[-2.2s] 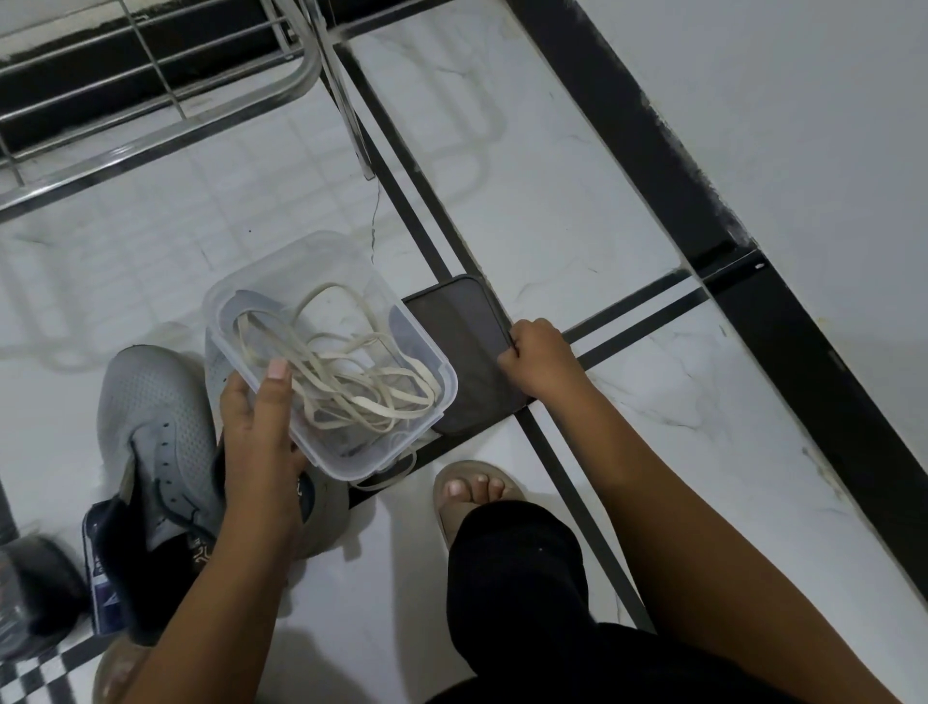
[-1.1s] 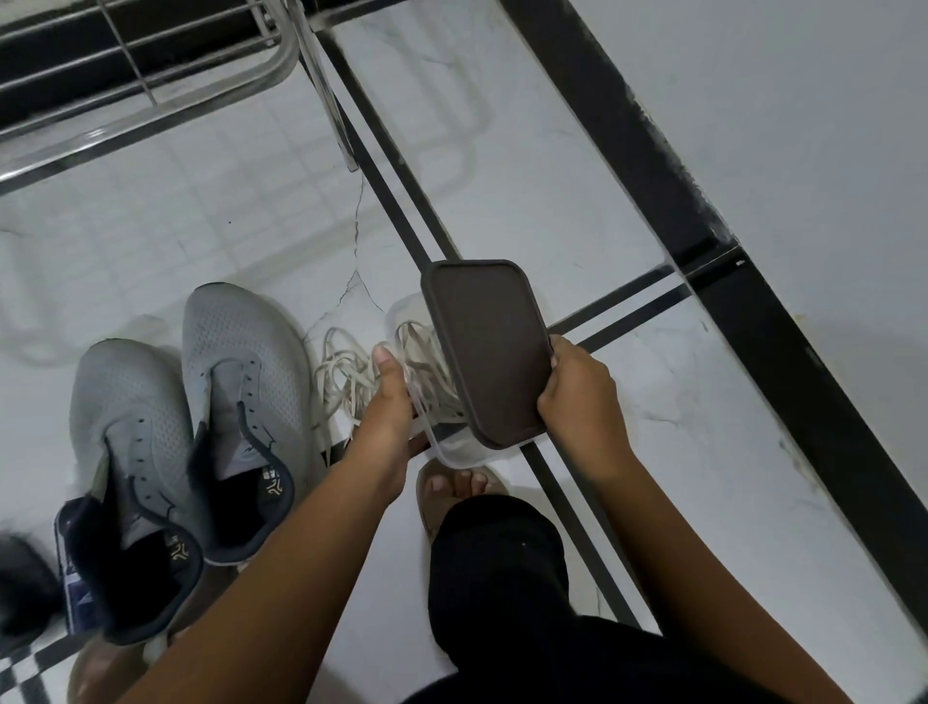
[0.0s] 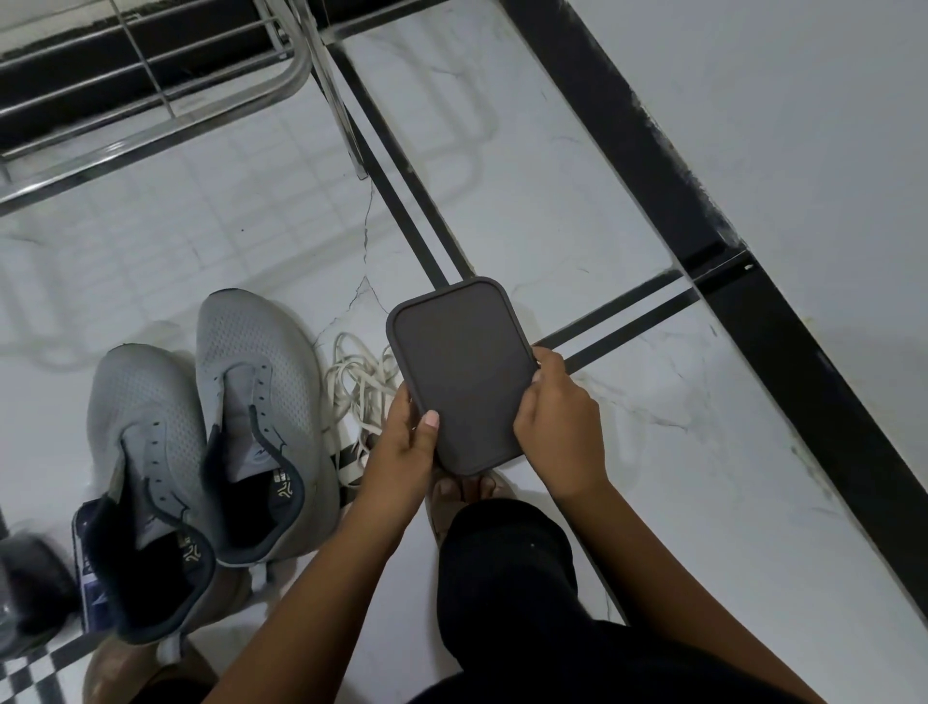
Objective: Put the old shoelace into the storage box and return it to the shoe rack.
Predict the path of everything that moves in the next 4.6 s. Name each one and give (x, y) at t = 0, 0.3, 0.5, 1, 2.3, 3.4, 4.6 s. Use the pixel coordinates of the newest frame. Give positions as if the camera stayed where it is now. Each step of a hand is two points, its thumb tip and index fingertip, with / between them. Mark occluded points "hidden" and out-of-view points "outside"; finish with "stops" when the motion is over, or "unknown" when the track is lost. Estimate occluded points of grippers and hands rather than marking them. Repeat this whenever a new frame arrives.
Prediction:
clear plastic storage box: (461, 386) (461, 386) (460, 384) (468, 382) (469, 387) (260, 282) outside
dark brown box lid: (464, 375) (462, 377) (460, 374) (469, 373) (471, 377) (218, 217) outside
left hand: (439, 412)/(431, 362) (461, 437)/(425, 372) (458, 431)/(423, 371) (435, 376)/(398, 348) (452, 422)/(450, 396) (231, 323)/(222, 268) outside
right hand: (532, 376)/(533, 352) (533, 336)/(510, 380) (527, 340)/(521, 373) (521, 302)/(518, 318) (528, 324)/(507, 371) (421, 255)/(393, 232) outside

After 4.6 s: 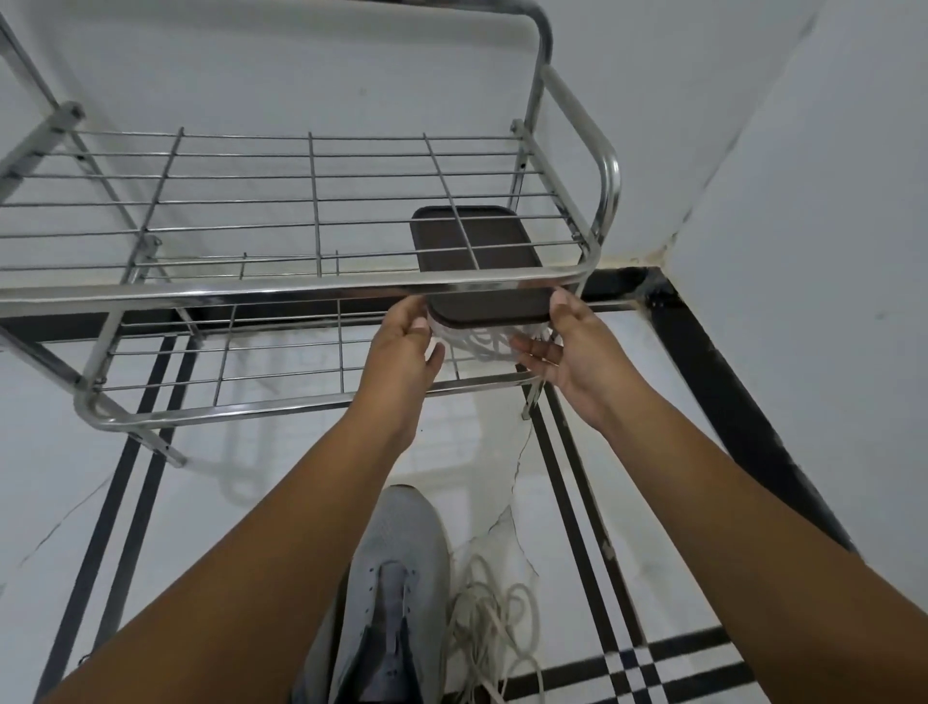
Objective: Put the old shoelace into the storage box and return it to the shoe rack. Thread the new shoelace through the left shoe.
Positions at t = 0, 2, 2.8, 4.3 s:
white flat shoelace: (490, 627) (651, 645) outside outside
white flat shoelace: hidden (659, 631) (647, 655) (647, 655)
gray left sneaker: (319, 660) outside outside outside
left hand: (419, 323)/(435, 291) outside/(365, 647) outside outside/(242, 692)
right hand: (554, 297)/(535, 285) outside (612, 686)/(592, 681) (401, 660)/(390, 699)

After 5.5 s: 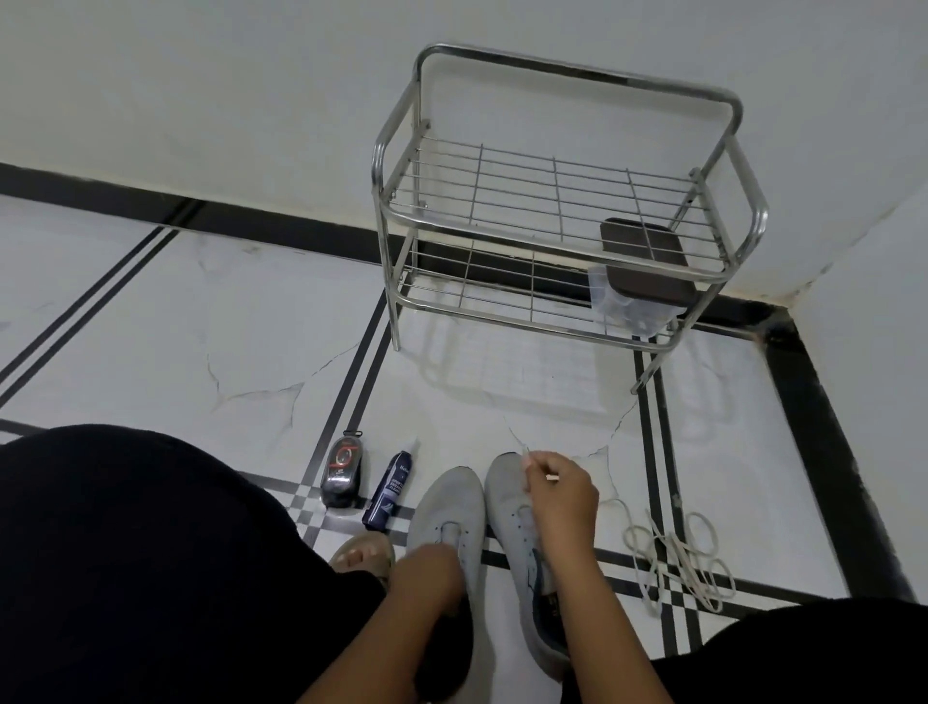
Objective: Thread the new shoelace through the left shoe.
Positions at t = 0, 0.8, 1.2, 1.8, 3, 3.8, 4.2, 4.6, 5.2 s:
white flat shoelace: (616, 505) (553, 567) (546, 564) (541, 562) (498, 538) (486, 543) (470, 542) stops
gray left sneaker: (447, 566) (445, 576) (442, 579) (448, 584) (451, 593) stops
left hand: (453, 575)/(437, 566) (426, 530)/(429, 539) (427, 531)/(430, 541) (433, 535)/(434, 544) (424, 451)/(421, 459) (353, 444)/(362, 457) (405, 531)/(402, 536) (364, 520)/(367, 524) (437, 534)/(443, 509)
right hand: (532, 461)/(522, 468) (453, 532)/(449, 540) (453, 535)/(449, 546) (450, 544)/(446, 549) (485, 578)/(479, 583) (487, 596)/(487, 594) (489, 593)/(490, 593) (485, 595)/(489, 598) (488, 528)/(477, 527)

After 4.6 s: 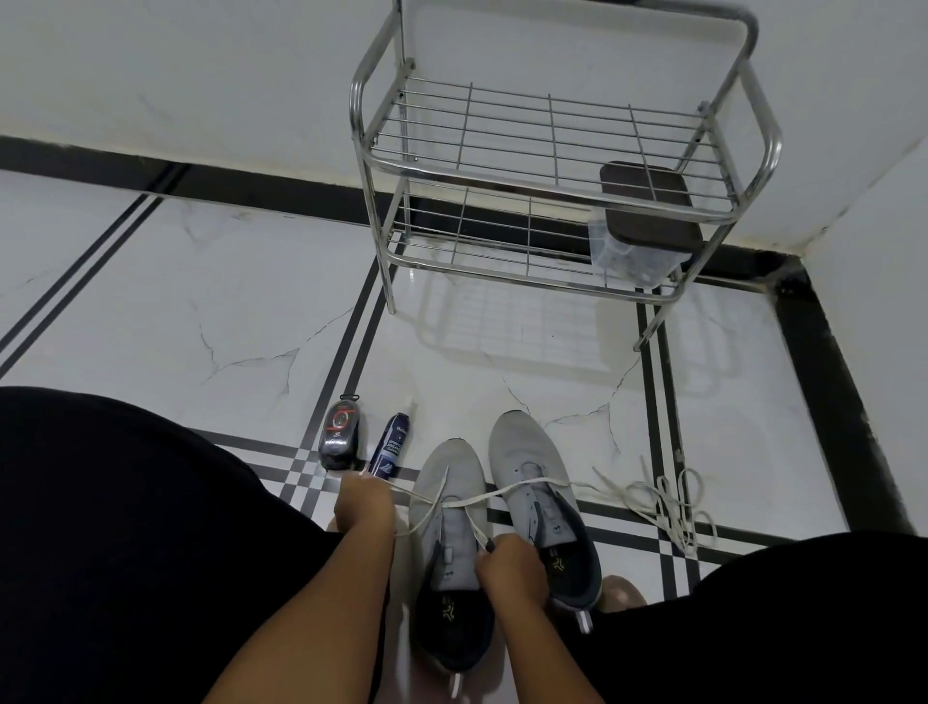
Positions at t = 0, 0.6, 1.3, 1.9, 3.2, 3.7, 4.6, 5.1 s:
white flat shoelace: (461, 502) (466, 500) (500, 443) (479, 501) (395, 501) (422, 513) (458, 506) (466, 507)
left hand: (363, 480)/(366, 484) (436, 492)/(442, 468) (410, 467)/(408, 474) (521, 413)/(532, 434) (489, 456)/(489, 466) (363, 379)/(377, 371) (446, 497)/(442, 495) (458, 502)/(460, 503)
right hand: (485, 550)/(490, 553) (487, 485)/(477, 485) (605, 387)/(597, 395) (549, 394)/(560, 428) (502, 450)/(492, 459) (505, 480)/(497, 491) (466, 516)/(469, 540) (475, 526)/(483, 544)

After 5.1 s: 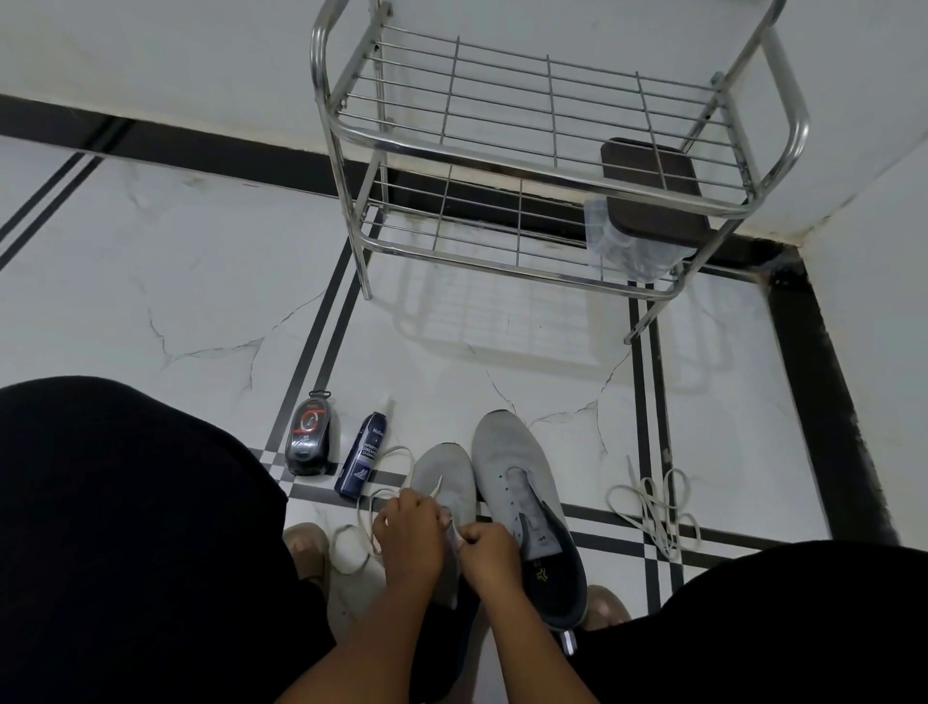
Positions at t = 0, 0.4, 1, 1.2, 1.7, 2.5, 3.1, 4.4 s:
gray left sneaker: (447, 569) (449, 568) (449, 568) (449, 566) (445, 580) (439, 584) (436, 585) (440, 579)
left hand: (438, 511)/(440, 511) (445, 512)/(448, 514) (442, 512)/(450, 511) (447, 530)/(413, 508) (431, 528)/(399, 526) (421, 542)/(405, 535) (404, 558)/(392, 552) (424, 540)/(407, 538)
right hand: (456, 537)/(465, 560) (460, 541)/(449, 556) (472, 513)/(465, 518) (490, 502)/(484, 506) (538, 441)/(540, 445) (477, 518)/(473, 527) (536, 487)/(545, 487) (464, 507)/(465, 507)

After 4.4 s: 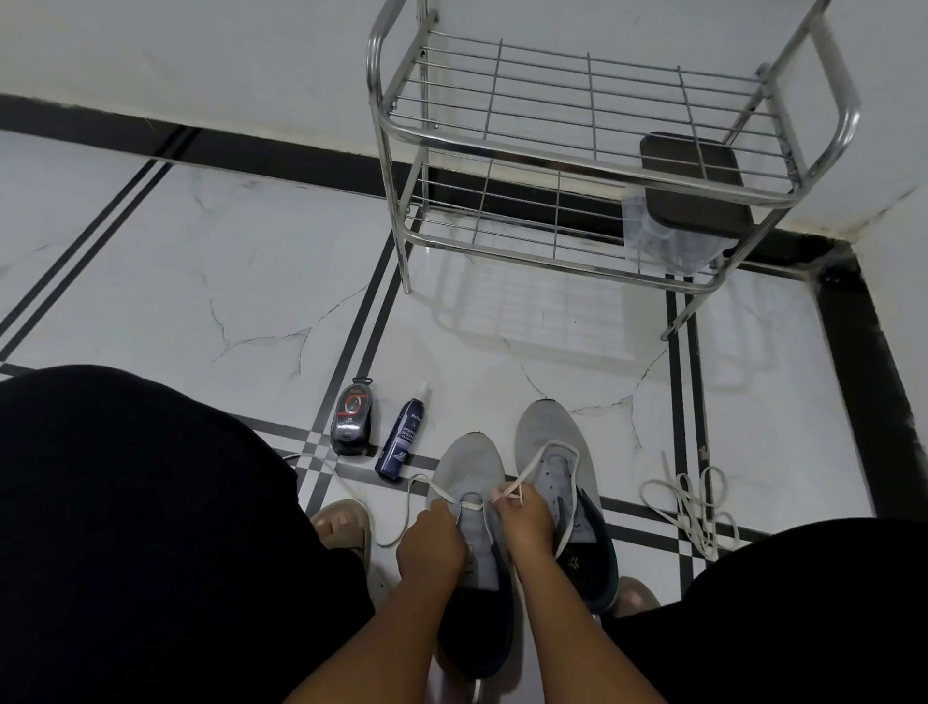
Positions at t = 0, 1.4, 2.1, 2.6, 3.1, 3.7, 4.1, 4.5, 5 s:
white flat shoelace: (476, 504) (478, 502) (456, 488) (471, 428) (483, 358) (529, 334) (532, 360) (531, 371) (524, 372)
gray left sneaker: (476, 552) (479, 547) outside stops
left hand: (459, 520)/(443, 517) (446, 506)/(435, 508) (454, 408)/(446, 437) (514, 251)/(501, 300) (512, 105)/(550, 153) (587, 143)/(593, 129) (603, 142)/(604, 136) (609, 151)/(612, 139) (599, 139)/(599, 140)
right hand: (498, 492)/(499, 492) (500, 490)/(498, 500) (531, 412)/(514, 400) (588, 241)/(577, 242) (656, 148)/(658, 141) (666, 79)/(672, 68) (644, 81)/(646, 67) (644, 78)/(647, 66) (673, 66)/(646, 57)

